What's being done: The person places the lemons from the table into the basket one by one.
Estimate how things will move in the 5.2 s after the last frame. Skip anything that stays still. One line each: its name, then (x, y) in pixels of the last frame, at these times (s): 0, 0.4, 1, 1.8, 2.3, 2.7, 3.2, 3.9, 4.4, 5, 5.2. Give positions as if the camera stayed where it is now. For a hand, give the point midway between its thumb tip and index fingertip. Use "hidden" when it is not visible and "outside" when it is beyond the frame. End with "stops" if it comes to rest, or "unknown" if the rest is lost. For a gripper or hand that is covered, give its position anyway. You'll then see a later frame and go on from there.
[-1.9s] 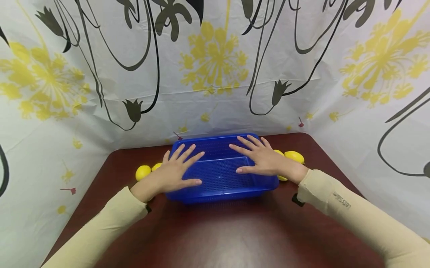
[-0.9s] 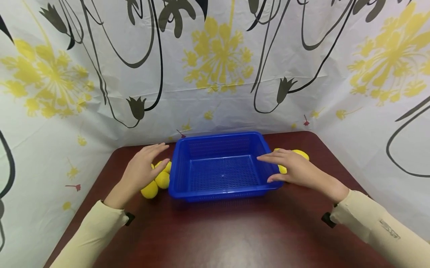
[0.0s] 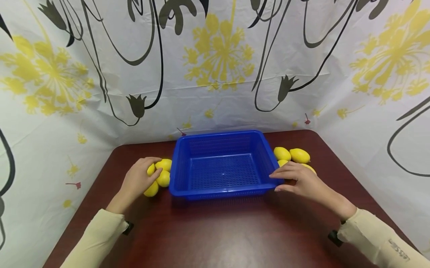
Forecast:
yellow lemon: (163, 179) (163, 179) (163, 179) (164, 178) (164, 178) (164, 179) (164, 178) (163, 175) (160, 169) (160, 160) (161, 158)
left hand: (165, 165) (167, 169) (172, 174) (173, 179) (172, 179) (172, 179) (172, 178) (169, 174) (166, 167) (165, 159) (166, 157)

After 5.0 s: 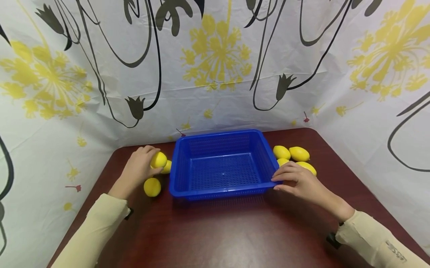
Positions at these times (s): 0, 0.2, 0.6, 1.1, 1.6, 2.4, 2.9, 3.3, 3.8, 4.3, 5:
yellow lemon: (159, 161) (159, 159) (162, 154) (170, 150) (185, 143) (217, 136) (234, 138) (240, 143) (246, 149) (247, 152) (248, 154)
left hand: (165, 160) (165, 158) (168, 154) (178, 149) (192, 142) (224, 136) (240, 139) (247, 143) (252, 150) (253, 153) (253, 157)

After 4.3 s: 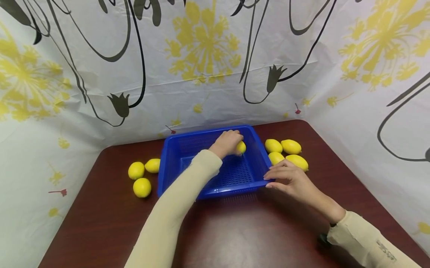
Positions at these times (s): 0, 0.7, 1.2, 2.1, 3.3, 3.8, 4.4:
left hand: (245, 149) (245, 153) (246, 154) (246, 153) (236, 138) (227, 142) (210, 142)

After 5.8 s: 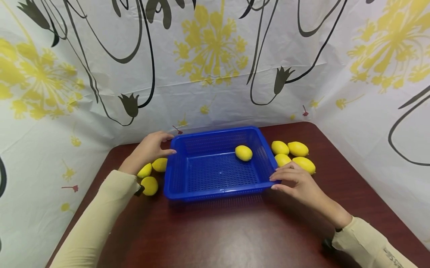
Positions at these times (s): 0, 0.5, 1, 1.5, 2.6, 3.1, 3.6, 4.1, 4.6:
left hand: (179, 145) (170, 145) (166, 150) (168, 157) (169, 163) stops

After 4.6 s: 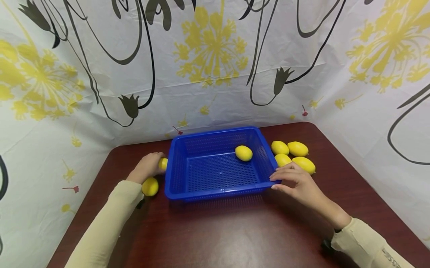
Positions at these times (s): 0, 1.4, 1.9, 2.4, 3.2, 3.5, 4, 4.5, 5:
yellow lemon: (162, 165) (158, 150) (157, 142) (162, 141) (185, 140) (194, 141) (209, 142) (220, 147) (228, 151)
left hand: (170, 164) (163, 150) (163, 143) (168, 141) (191, 140) (201, 141) (216, 143) (226, 149) (234, 152)

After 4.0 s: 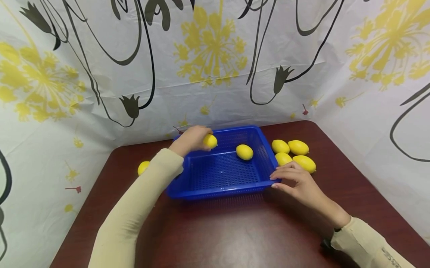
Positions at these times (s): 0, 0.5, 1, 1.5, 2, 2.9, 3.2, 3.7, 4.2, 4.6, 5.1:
yellow lemon: (210, 141) (221, 147) (229, 150) (233, 154) stops
left hand: (216, 143) (227, 148) (234, 151) (238, 154) (240, 156) (241, 156) (240, 155) (237, 155) (237, 153) (237, 152) (236, 145)

